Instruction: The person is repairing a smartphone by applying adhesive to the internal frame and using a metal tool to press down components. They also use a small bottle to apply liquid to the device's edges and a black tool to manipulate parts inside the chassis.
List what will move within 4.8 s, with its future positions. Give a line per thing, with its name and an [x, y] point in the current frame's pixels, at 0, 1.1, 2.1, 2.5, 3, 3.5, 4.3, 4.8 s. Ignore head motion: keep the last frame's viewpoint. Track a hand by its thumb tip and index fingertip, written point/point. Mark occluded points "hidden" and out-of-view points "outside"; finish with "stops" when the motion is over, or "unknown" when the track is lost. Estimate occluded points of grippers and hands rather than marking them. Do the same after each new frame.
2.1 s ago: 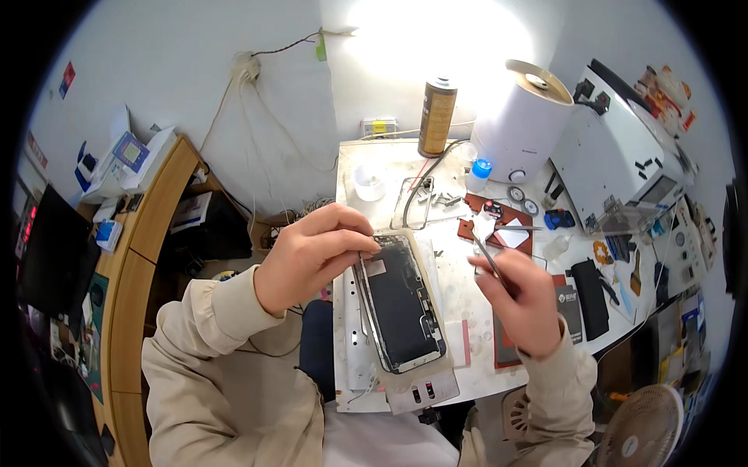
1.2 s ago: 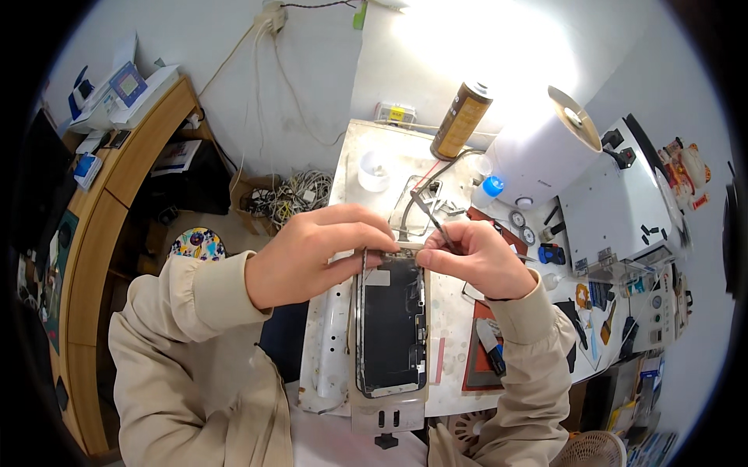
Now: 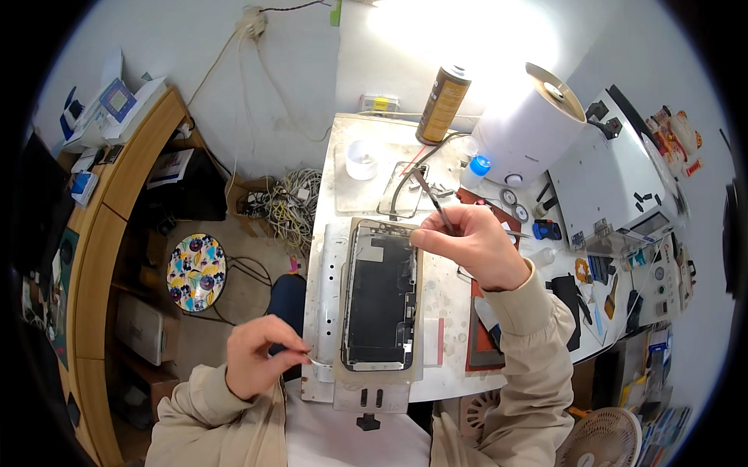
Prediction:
thin metal blade tool: [436, 204] [432, 204] [447, 246] [441, 254] [437, 257] [435, 258] [468, 275] [497, 304]
phone screen frame: [381, 295] [370, 299] [365, 298] [365, 298] [368, 298] [366, 298] [373, 298] [377, 304]
left hand: [305, 357]/[299, 345] [388, 241]/[394, 226] [392, 243]/[394, 232] [394, 241]/[390, 233] [398, 239]/[397, 232] [396, 238]/[393, 231] [398, 243]/[409, 235] [412, 256]/[407, 247]
right hand: [413, 238]/[419, 242] [409, 233]/[409, 243] [447, 255]/[442, 238] [437, 262]/[434, 247] [433, 263]/[430, 253] [432, 266]/[429, 253] [469, 287]/[469, 276] [535, 260]/[555, 244]

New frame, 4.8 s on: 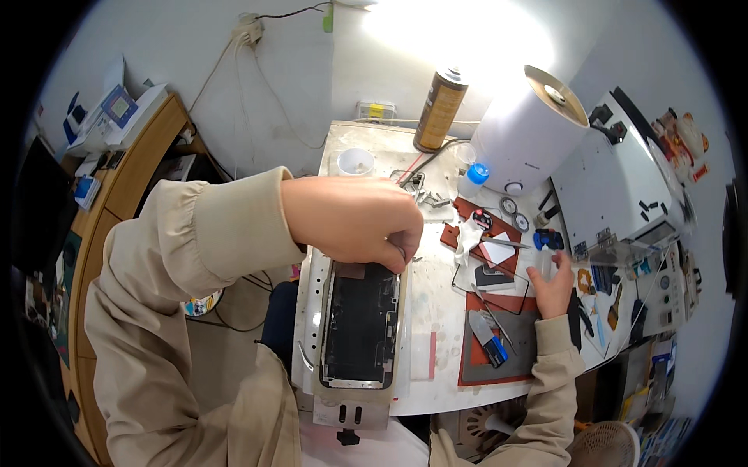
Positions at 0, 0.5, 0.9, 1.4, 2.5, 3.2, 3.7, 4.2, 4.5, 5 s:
thin metal blade tool: [493, 318] [493, 318] [493, 318] [493, 318] [493, 318] [493, 318] [493, 318] [489, 308] [488, 307] [456, 281]
small clear squeeze bottle: [543, 265] [555, 260] [428, 278] [409, 272] [402, 269] [554, 253] [544, 263] stops
phone screen frame: [361, 320] [366, 320] [371, 321] [381, 323] [378, 322] [372, 321] [363, 323] [356, 322] stops
left hand: [398, 271]/[394, 261] [399, 268]/[395, 261] [407, 261]/[392, 257] [405, 261]/[394, 252] [402, 256]/[394, 251] [404, 268]/[397, 254] [400, 273]/[390, 260] [393, 273]/[388, 262] [393, 270]/[388, 258] [385, 269]/[385, 258]
right hand: [535, 270]/[557, 253] [551, 266]/[563, 246] [471, 291]/[449, 262] [468, 284]/[440, 256] [457, 286]/[427, 265] [552, 261]/[562, 229] [538, 270]/[556, 249] [492, 320]/[499, 318] [492, 316]/[498, 313] [464, 289]/[458, 277]

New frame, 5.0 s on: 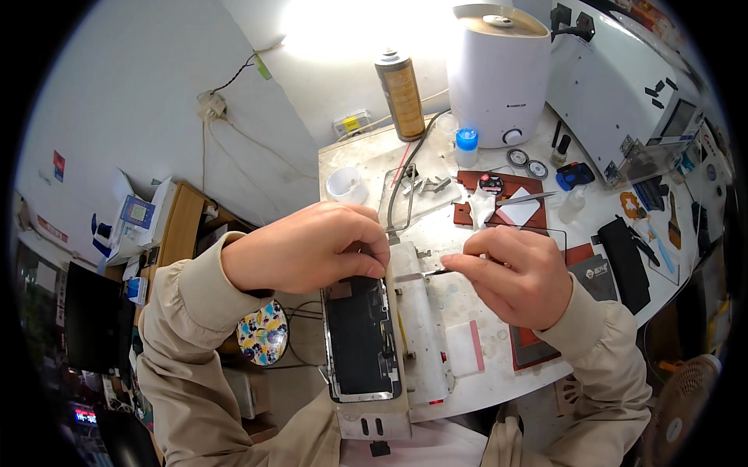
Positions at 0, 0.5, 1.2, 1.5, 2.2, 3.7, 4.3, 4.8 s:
thin metal blade tool: [442, 271] [426, 272] [433, 279] [440, 280] [452, 287] outside [501, 397] [424, 283]
phone screen frame: [361, 333] [359, 332] [361, 334] [360, 332] [359, 332] [372, 319] [378, 322] [364, 327]
left hand: [379, 278]/[378, 268] [378, 278]/[378, 269] [384, 287]/[377, 273] [381, 280]/[384, 263] [371, 295]/[377, 282] [329, 265]/[343, 263] [348, 264]/[365, 261] [350, 278]/[379, 250]
right hand: [474, 271]/[457, 262] [461, 271]/[443, 262] [472, 277]/[451, 266] [475, 276]/[459, 268] [483, 282]/[468, 273] [379, 432]/[408, 434] [516, 383]/[521, 367] [467, 276]/[452, 265]

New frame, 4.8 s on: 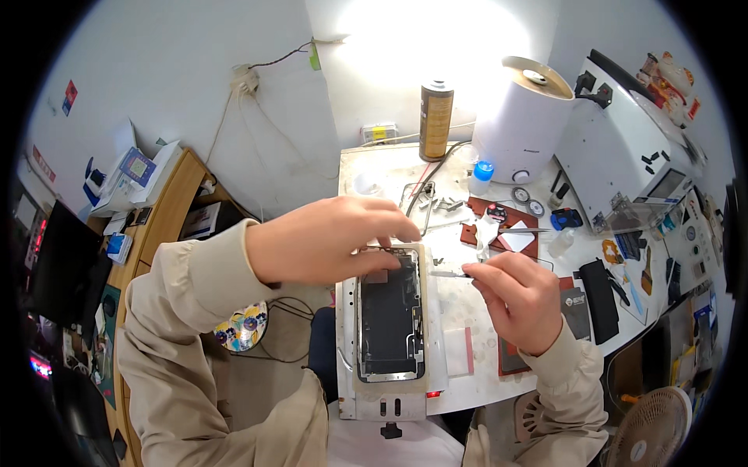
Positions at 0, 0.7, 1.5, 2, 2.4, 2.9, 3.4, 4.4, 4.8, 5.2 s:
thin metal blade tool: [463, 274] [496, 277] [504, 283] [501, 290] [501, 292] [483, 293] [451, 282] [436, 289] [434, 289] [521, 280]
left hand: [384, 267]/[415, 246] [410, 281]/[419, 277] [384, 273]/[397, 264] [377, 273]/[398, 267] [380, 272]/[400, 266] [386, 273]/[402, 266] [402, 269]/[435, 266] unknown
right hand: [481, 280]/[473, 269] [506, 285]/[504, 274] [512, 292]/[511, 280] [510, 298]/[510, 288] [509, 302]/[510, 291] [493, 302]/[494, 291] [464, 288]/[465, 280] [446, 294]/[447, 286] [445, 292]/[442, 285] [514, 268]/[522, 256]

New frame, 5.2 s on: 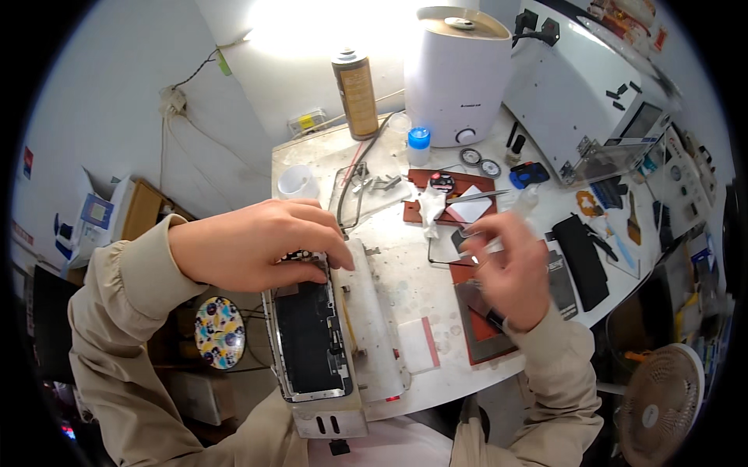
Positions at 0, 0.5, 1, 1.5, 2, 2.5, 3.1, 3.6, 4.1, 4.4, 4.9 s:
thin metal blade tool: [477, 259] [470, 293] [456, 345] [435, 335] [428, 335] [491, 287] hidden hidden [429, 268] [368, 248] [359, 251]
small clear squeeze bottle: [525, 203] [536, 199] [425, 298] [408, 292] [403, 292] [467, 255] [537, 203] stops
phone screen frame: [310, 329] [319, 331] [327, 333] [334, 334] [334, 334] [331, 335] [315, 334] [311, 333] [309, 321] stops
left hand: [322, 280]/[350, 270] [334, 288]/[346, 283] [348, 288]/[350, 283] [355, 289]/[355, 282] [354, 290]/[353, 281] [351, 290]/[355, 282] [335, 298]/[341, 291] [329, 299]/[336, 291] [315, 265]/[333, 240] [318, 259]/[322, 244] [323, 260]/[324, 249]
right hand: [467, 246]/[474, 231] [529, 210]/[544, 185] [437, 315]/[412, 280] [443, 304]/[386, 279] [434, 298]/[382, 278] [468, 277]/[459, 218] [530, 207]/[542, 187] [530, 275]/[535, 252] [387, 299]/[387, 284] [337, 273]/[340, 273] [331, 277]/[341, 284]

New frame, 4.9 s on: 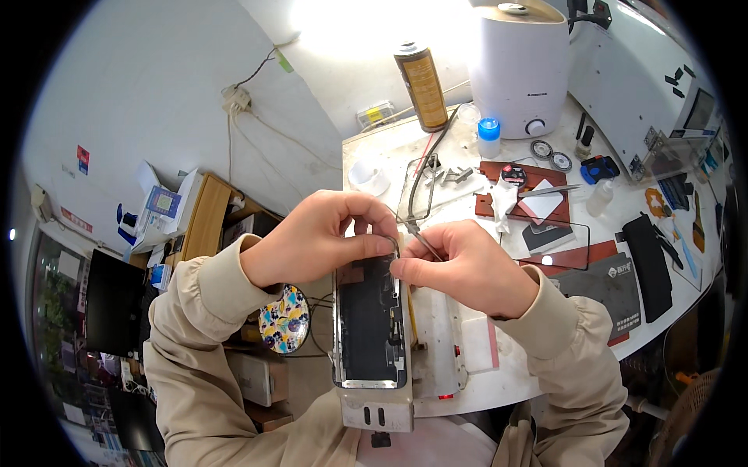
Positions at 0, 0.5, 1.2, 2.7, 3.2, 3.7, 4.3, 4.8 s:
thin metal blade tool: [424, 243] [421, 245] [422, 245] [462, 355] [450, 393] [428, 427] [429, 424] [484, 365]
phone screen frame: [369, 315] [370, 318] [370, 318] [374, 314] [379, 314] [387, 316] [390, 318] [383, 318]
left hand: [388, 251]/[389, 240] [390, 251]/[391, 240] [390, 251]/[391, 240] [346, 399]/[362, 387] [355, 395]/[371, 384] [358, 396]/[368, 386] [362, 400]/[373, 390] [361, 397]/[373, 392]
right hand: [394, 268]/[405, 276] [393, 266]/[412, 281] [394, 266]/[408, 278] [433, 373]/[443, 372] [427, 397]/[426, 376] [439, 397]/[427, 380] [451, 392]/[430, 381] [447, 384]/[455, 375]

